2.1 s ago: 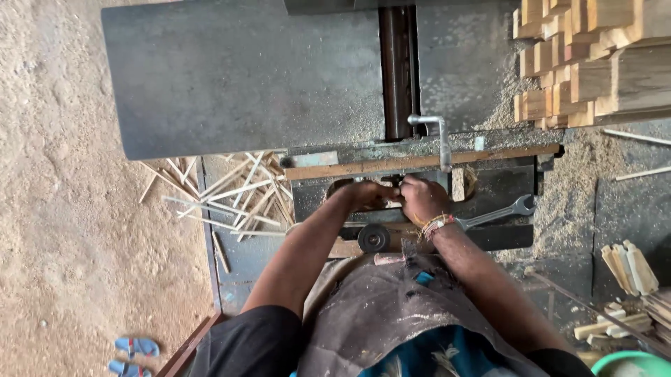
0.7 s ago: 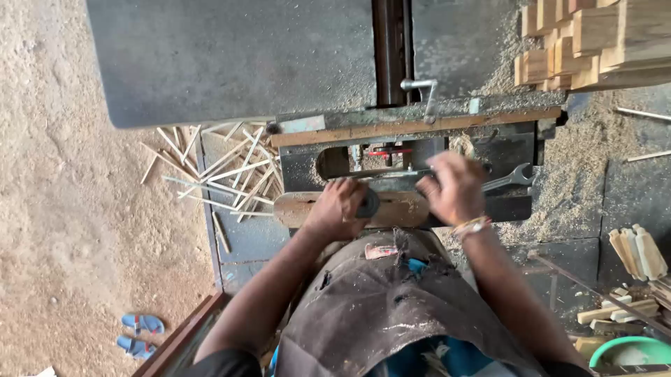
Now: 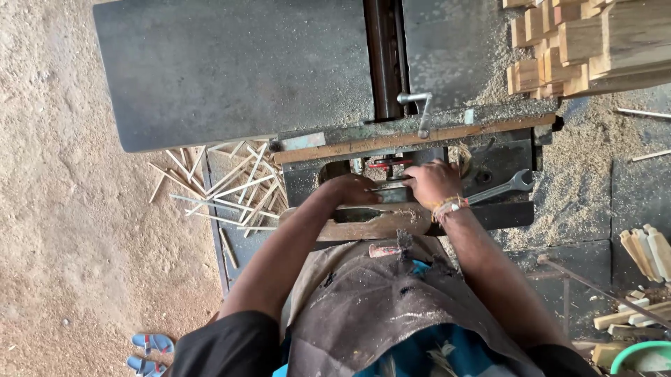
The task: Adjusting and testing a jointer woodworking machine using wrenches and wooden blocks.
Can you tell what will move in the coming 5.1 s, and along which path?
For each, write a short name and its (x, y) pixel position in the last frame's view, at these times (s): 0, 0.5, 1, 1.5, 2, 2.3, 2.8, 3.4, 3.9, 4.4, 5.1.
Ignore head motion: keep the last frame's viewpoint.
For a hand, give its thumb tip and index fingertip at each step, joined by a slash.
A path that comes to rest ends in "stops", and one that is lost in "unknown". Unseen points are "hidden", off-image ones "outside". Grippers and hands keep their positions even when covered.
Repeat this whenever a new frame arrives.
round black flange washer: (388, 185) (397, 182) (398, 175) hidden hidden hidden hidden hidden hidden hidden hidden
small dark nut: (483, 177) (483, 177) (483, 177) (482, 173) (428, 175) (412, 179) (394, 183) (394, 176) (396, 177) (392, 173) (392, 173)
left hand: (383, 198)/(379, 189) (405, 204)/(407, 188) (406, 195)/(397, 175) (387, 197)/(388, 179) (387, 189)/(378, 187) (397, 193)/(389, 194) (397, 200)/(400, 192) (395, 201)/(403, 191) (395, 201)/(404, 188) (392, 198)/(397, 184) (391, 196)/(393, 185)
right hand: (405, 183)/(405, 177) (408, 184)/(408, 178) (411, 181)/(415, 182) (464, 171)/(482, 164) (418, 179)/(427, 168) (400, 175)/(410, 173) (395, 188)/(401, 192) (392, 181)/(408, 190) (409, 189)/(414, 194) (406, 186)/(411, 194) (402, 182)/(406, 190)

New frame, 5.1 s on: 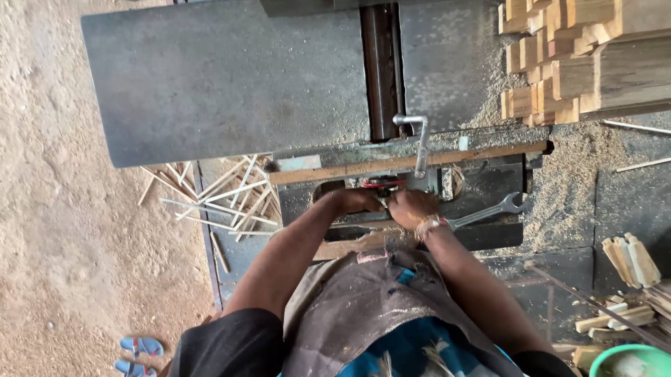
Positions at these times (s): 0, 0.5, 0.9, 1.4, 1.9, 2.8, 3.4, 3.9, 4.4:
open-ended steel wrench: (483, 214) (483, 214) (483, 214) (483, 214) (483, 214) (455, 230) (399, 204) (389, 214) (335, 228)
oval slotted wooden insert plate: (348, 242) (348, 242) (348, 242) (342, 231) (334, 229) (319, 229) stops
left hand: (384, 214)/(385, 202) (384, 196)/(383, 197) (379, 200)/(382, 202) (360, 211)/(362, 200) (378, 233)/(373, 212) (368, 263)/(360, 252) (336, 260)/(327, 250) (298, 248)/(283, 240) (256, 251)/(266, 234)
right hand: (395, 200)/(398, 207) (397, 201)/(399, 203) (396, 201)/(394, 206) (410, 178)/(405, 179) (414, 185)/(406, 183) (482, 208)/(476, 198) (431, 181)/(424, 182) (408, 189)/(407, 187) (344, 208)/(345, 205)

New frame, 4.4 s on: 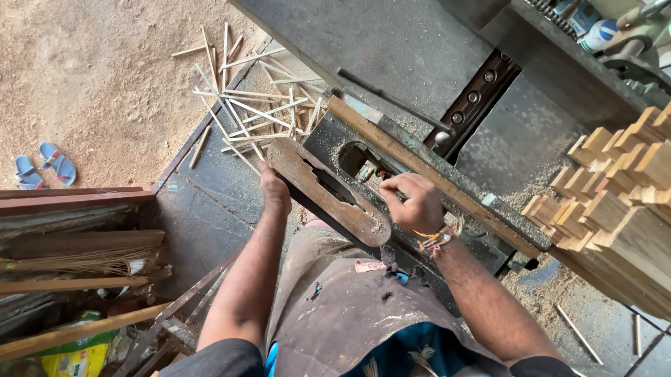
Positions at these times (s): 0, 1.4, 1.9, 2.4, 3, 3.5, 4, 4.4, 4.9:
open-ended steel wrench: (392, 188) (373, 162) (379, 169) (411, 197) (418, 200) (418, 176) (412, 175) (431, 191) (526, 239)
left hand: (261, 160)/(277, 156) (262, 158)/(283, 157) (263, 156)/(285, 159) (265, 158)/(286, 160) (266, 156)/(284, 162) (264, 161)/(281, 165) (266, 160)/(280, 164) (341, 124)/(339, 106) (437, 114)/(425, 118)
right hand: (385, 186)/(387, 185) (376, 158)/(376, 171) (371, 166)/(370, 175) (431, 207)/(427, 208) (426, 215)/(421, 215) (417, 220)/(435, 227) (397, 198)/(418, 209) (417, 210)/(426, 212) (547, 255)/(530, 264)

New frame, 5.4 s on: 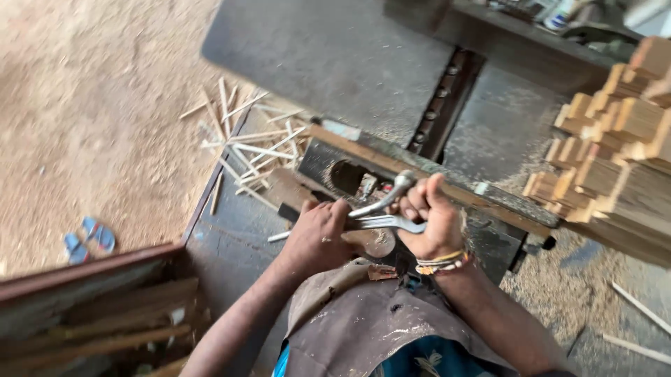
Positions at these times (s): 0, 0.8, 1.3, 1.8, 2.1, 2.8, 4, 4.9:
open-ended steel wrench: (386, 222) (277, 248) (282, 240) (299, 229) (301, 231) (302, 238) (296, 238) (269, 240)
L-shaped socket wrench: (351, 215) (265, 261) (269, 249) (282, 237) (284, 239) (286, 246) (281, 249) (259, 253)
left hand: (361, 249)/(346, 219) (279, 276)/(271, 286) (285, 265)/(279, 273) (298, 256)/(288, 262) (301, 255)/(291, 261) (302, 263)/(293, 268) (296, 262)/(287, 271) (271, 266)/(265, 273)
right hand: (445, 180)/(425, 201) (346, 227)/(337, 195) (414, 235)/(426, 208) (404, 229)/(417, 198) (448, 243)/(480, 223) (432, 237)/(450, 218) (445, 246)/(447, 230) (338, 195)/(345, 170)

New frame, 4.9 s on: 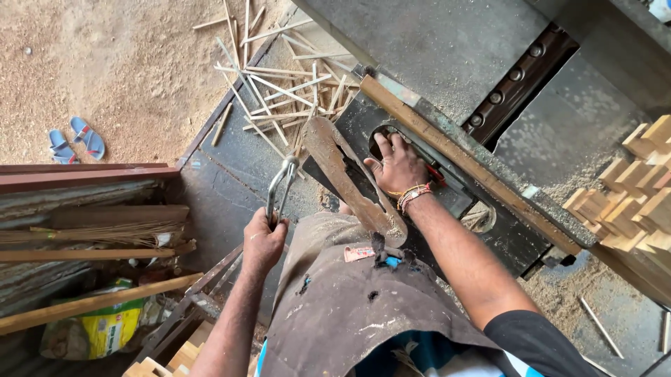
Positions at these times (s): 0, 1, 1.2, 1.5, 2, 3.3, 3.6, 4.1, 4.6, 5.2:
open-ended steel wrench: (285, 194) (317, 194) (325, 198) (312, 211) (303, 199) (283, 141) (277, 142) (281, 141) (283, 139) (287, 145)
L-shaped socket wrench: (270, 204) (301, 203) (308, 206) (298, 221) (290, 208) (268, 146) (262, 149) (267, 148) (269, 147) (273, 151)
left hand: (283, 221)/(276, 227) (314, 220)/(304, 223) (321, 225)/(310, 230) (314, 237)/(308, 243) (307, 223)/(299, 230) (285, 170)/(280, 172) (282, 169)/(277, 172) (285, 170)/(279, 173) (286, 169)/(280, 172) (289, 174)/(282, 177)
right hand: (366, 160)/(379, 134) (476, 248)/(523, 240) (465, 254)/(492, 226) (461, 253)/(496, 225) (545, 158)/(549, 163) (542, 197)/(547, 208) (536, 193)/(543, 204) (525, 195)/(522, 202) (518, 186)/(507, 189) (525, 175)/(522, 182)

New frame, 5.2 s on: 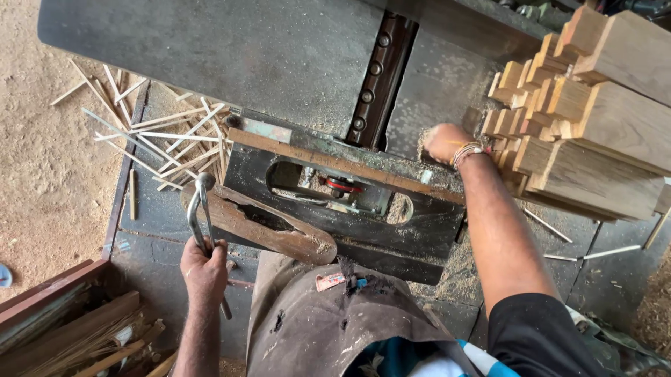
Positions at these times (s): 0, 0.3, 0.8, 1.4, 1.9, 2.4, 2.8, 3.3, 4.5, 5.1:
open-ended steel wrench: (208, 218) (211, 222) (216, 220) (220, 226) (219, 227) (220, 224) (219, 233) (209, 252) (201, 264) (206, 263)
L-shaped socket wrench: (195, 230) (199, 236) (203, 236) (207, 240) (208, 241) (208, 240) (209, 247) (201, 269) (194, 282) (199, 281)
left hand: (222, 243)/(216, 251) (224, 245)/(218, 254) (227, 247)/(221, 255) (229, 251)/(223, 260) (231, 250)/(227, 256) (230, 251)/(223, 260) (229, 258)/(223, 265) (223, 276)/(217, 287) (216, 287)/(211, 298) (220, 287)/(216, 298)
right hand: (437, 149)/(437, 155) (428, 164)/(422, 169) (427, 146)/(433, 123) (427, 145)/(430, 142) (419, 145)/(428, 140) (431, 138)/(420, 139) (433, 139)/(425, 143) (291, 164)/(290, 168) (283, 165)/(281, 160) (277, 178)/(275, 169)

